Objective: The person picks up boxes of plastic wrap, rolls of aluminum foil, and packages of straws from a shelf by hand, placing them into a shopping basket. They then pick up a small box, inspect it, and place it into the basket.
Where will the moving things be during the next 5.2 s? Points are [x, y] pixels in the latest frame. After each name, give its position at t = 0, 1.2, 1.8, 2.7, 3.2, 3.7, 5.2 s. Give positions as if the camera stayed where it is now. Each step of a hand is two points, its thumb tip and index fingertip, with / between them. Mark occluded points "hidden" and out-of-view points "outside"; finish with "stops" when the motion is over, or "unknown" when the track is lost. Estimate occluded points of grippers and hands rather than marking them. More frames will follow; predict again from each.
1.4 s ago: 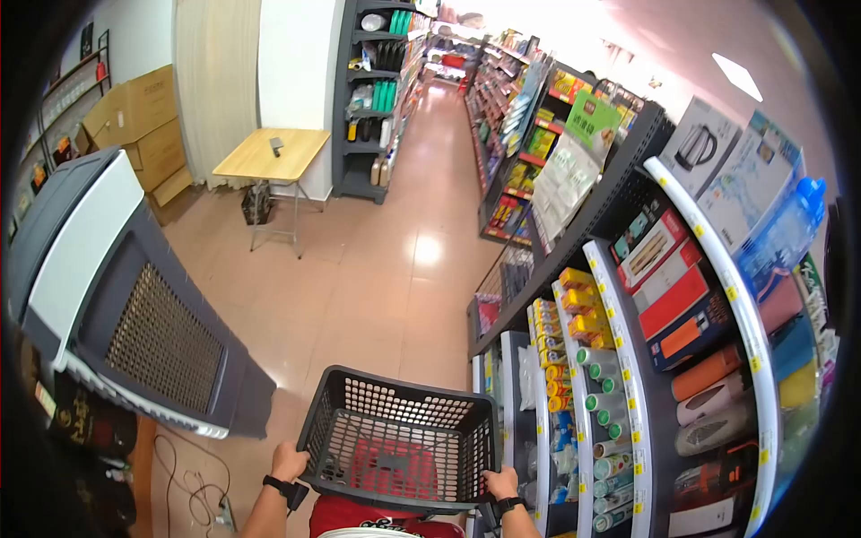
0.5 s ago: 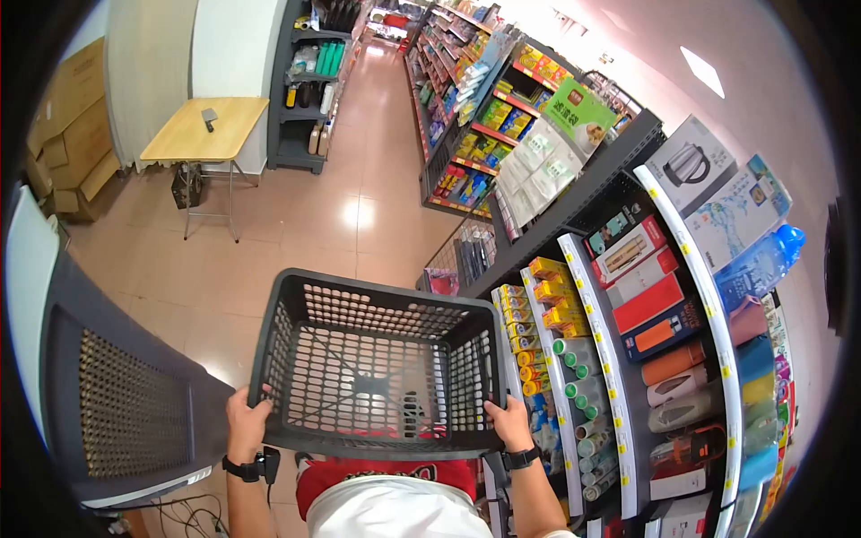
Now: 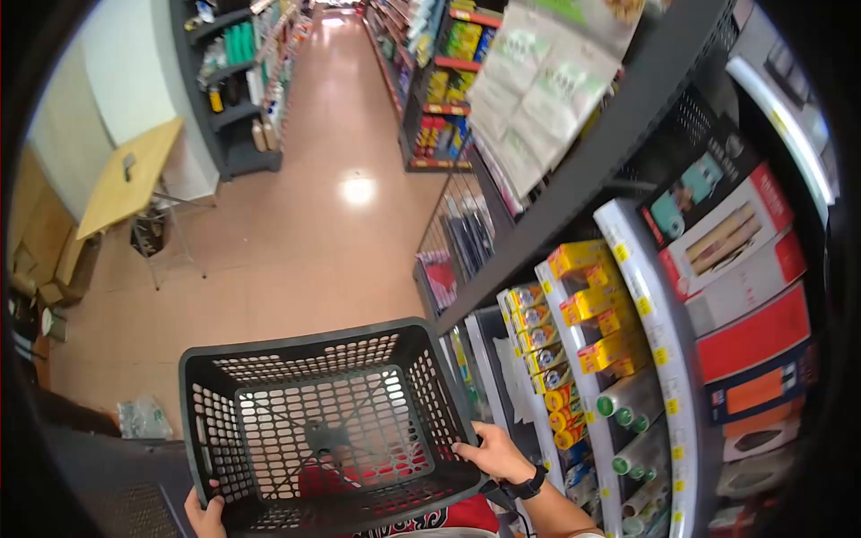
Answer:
black plastic shopping basket: [327, 430] [375, 482] [372, 458] [275, 474] [281, 472] [282, 472] [297, 473]
left hand: [218, 497]/[216, 484] outside outside outside outside outside outside
right hand: [457, 449]/[462, 445] [504, 515]/[501, 506] [512, 467]/[494, 458] [368, 449]/[364, 429] [356, 451]/[347, 439] [353, 463]/[347, 461] [369, 431]/[373, 424]

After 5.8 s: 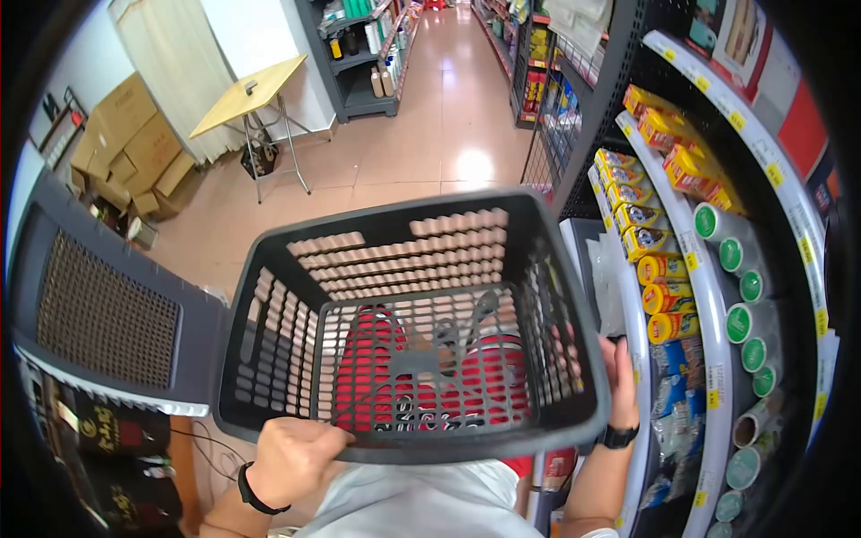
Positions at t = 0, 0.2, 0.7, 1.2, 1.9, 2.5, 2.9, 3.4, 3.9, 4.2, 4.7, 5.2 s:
black plastic shopping basket: [414, 336] [425, 342] [409, 325] [433, 317] stops
long yellow wrap box: [615, 160] [615, 160] [615, 160] [615, 160] [615, 160] [634, 166] [630, 155] [562, 117] [387, 166] [392, 167] [424, 201] [408, 211]
left hand: [345, 459]/[342, 444] [375, 466]/[373, 452] [380, 423]/[380, 421] [336, 479]/[371, 417] [456, 184]/[460, 212] [434, 177]/[440, 208] [426, 173]/[434, 200] [428, 172]/[440, 192] [416, 182]/[427, 187] [407, 196]/[418, 187] [434, 238]/[443, 210] [410, 212]/[397, 149]
right hand: [620, 341]/[574, 329] [627, 369]/[590, 362] [509, 217]/[506, 195] [429, 314]/[417, 295] [433, 267]/[446, 268] [599, 171]/[617, 147] [607, 152]/[617, 137] [543, 169]/[547, 123] [404, 309]/[374, 269] [450, 250]/[468, 209] [445, 268]/[463, 225] [445, 281]/[452, 240]

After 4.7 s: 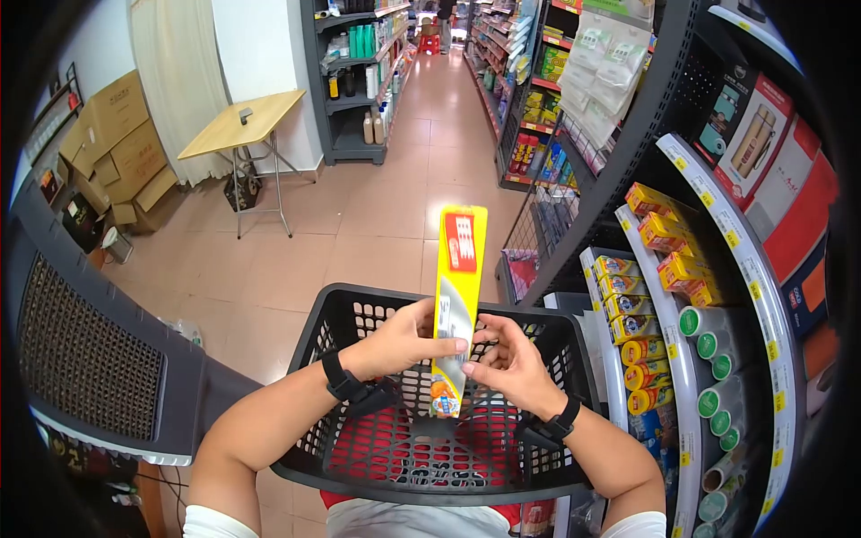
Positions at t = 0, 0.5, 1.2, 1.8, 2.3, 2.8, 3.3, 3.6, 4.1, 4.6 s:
long yellow wrap box: [456, 309] [437, 319] [358, 312] [360, 329] [345, 302] stops
long yellow wrap box: [618, 266] [618, 266] [618, 266] [618, 266] [618, 266] [632, 279] [625, 263] [570, 256] [429, 287] [494, 321]
left hand: [466, 346]/[465, 311] [446, 322]/[435, 256] [363, 291]/[366, 258] [354, 291]/[363, 269] [385, 277]/[402, 246] [416, 285]/[417, 251] [409, 279]/[404, 234] [415, 272]/[401, 235] [441, 304]/[441, 285] [461, 365]/[472, 312]
right hand: [468, 367]/[479, 322] [460, 371]/[467, 333] [464, 382]/[467, 348] [465, 386]/[468, 352] [489, 354]/[501, 317] [586, 278]/[608, 256] [595, 262]/[607, 245] [539, 305]/[558, 259] [432, 413]/[417, 364] [528, 318]/[535, 277]

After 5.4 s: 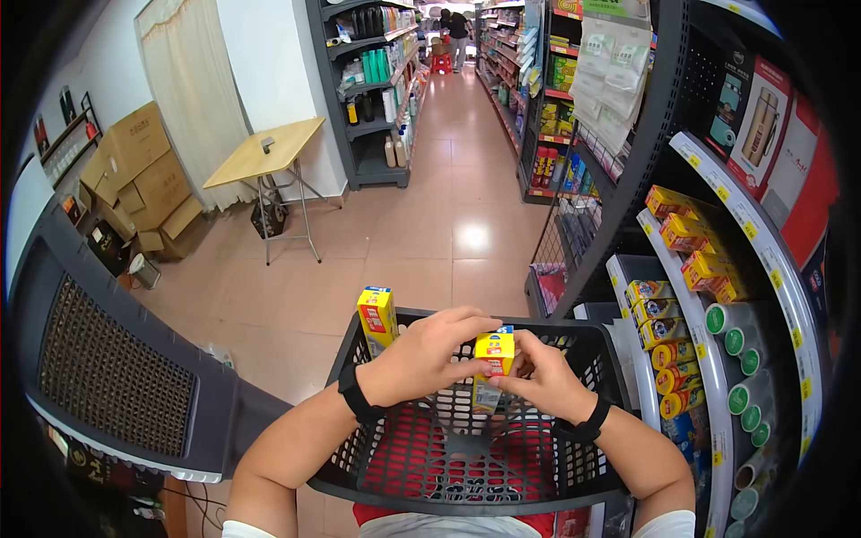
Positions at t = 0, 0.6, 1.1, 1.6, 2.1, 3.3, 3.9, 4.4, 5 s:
long yellow wrap box: [491, 367] [411, 342] [412, 340] [394, 313] stops
long yellow wrap box: [650, 291] [650, 291] [650, 291] [650, 291] [649, 280] [513, 325] [506, 352] [453, 341] [437, 346]
left hand: [485, 368]/[498, 319] [403, 321]/[414, 282] [405, 318]/[417, 278] [457, 310]/[455, 276] [447, 305]/[446, 274] [481, 373]/[491, 320] [493, 372]/[502, 306] [446, 321]/[451, 290] [427, 319]/[438, 294]
right hand: [495, 382]/[501, 344] [499, 390]/[498, 354] [502, 393]/[500, 357] [604, 277]/[618, 261] [631, 295]/[652, 270] [544, 346]/[583, 279] [510, 370]/[520, 333] [495, 387]/[497, 342] [498, 392]/[497, 351]

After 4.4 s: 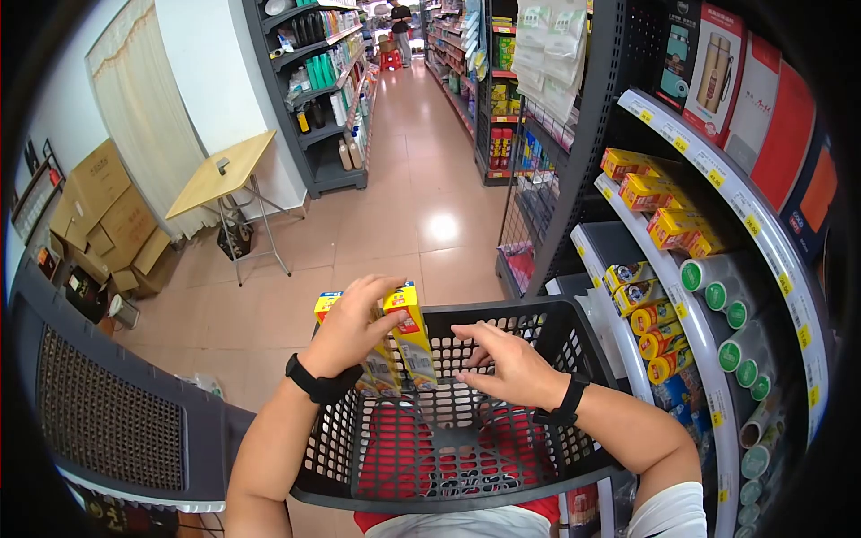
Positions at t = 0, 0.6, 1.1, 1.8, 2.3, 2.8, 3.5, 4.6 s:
long yellow wrap box: [410, 336] [399, 343] [397, 360] stops
long yellow wrap box: [628, 276] [628, 276] [628, 276] [642, 272] [494, 284] [413, 300] [453, 352] [439, 343]
left hand: [402, 316]/[403, 284] [386, 318]/[393, 291] [410, 310]/[411, 269] [405, 310]/[397, 268] [410, 300]/[404, 271] [436, 346]/[434, 298] [447, 359]/[450, 298] [419, 320]/[422, 285]
right hand: [464, 377]/[459, 331] [469, 382]/[461, 340] [518, 306]/[530, 280] [615, 276]/[622, 258] [502, 379]/[503, 313] [461, 404]/[483, 306] [461, 368]/[467, 323] [467, 389]/[461, 340]

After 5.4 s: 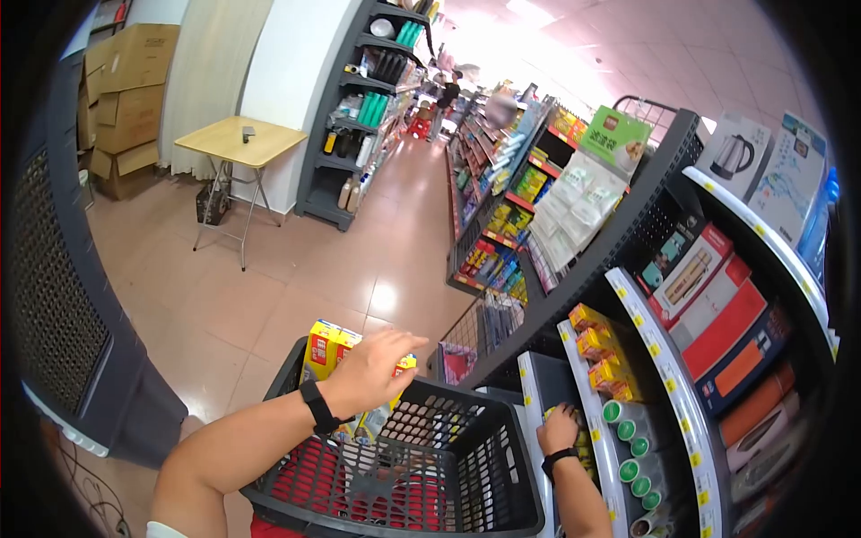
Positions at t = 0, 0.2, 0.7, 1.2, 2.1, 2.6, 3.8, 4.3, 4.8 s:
long yellow wrap box: [565, 416] [558, 404] [481, 389] [478, 380] [446, 412] [418, 404] [428, 406] stops
yellow cylindrical wrap roll: [583, 440] [583, 440] [583, 440] [583, 440] [583, 440] [583, 440] [563, 433] [556, 407] [438, 373]
left hand: [415, 370]/[423, 343] [417, 373]/[425, 345] [431, 363]/[426, 356] [438, 427]/[450, 390] [404, 345]/[410, 318] [400, 349]/[406, 321] [412, 357]/[417, 325] [418, 361]/[422, 327] [432, 379]/[423, 361]
right hand: [544, 427]/[564, 406] [545, 422]/[566, 398] [467, 464]/[484, 412] [486, 425]/[526, 376] [449, 399]/[460, 378] [422, 384]/[431, 362] [557, 439]/[565, 429] [533, 440]/[546, 408] [424, 467]/[411, 431]

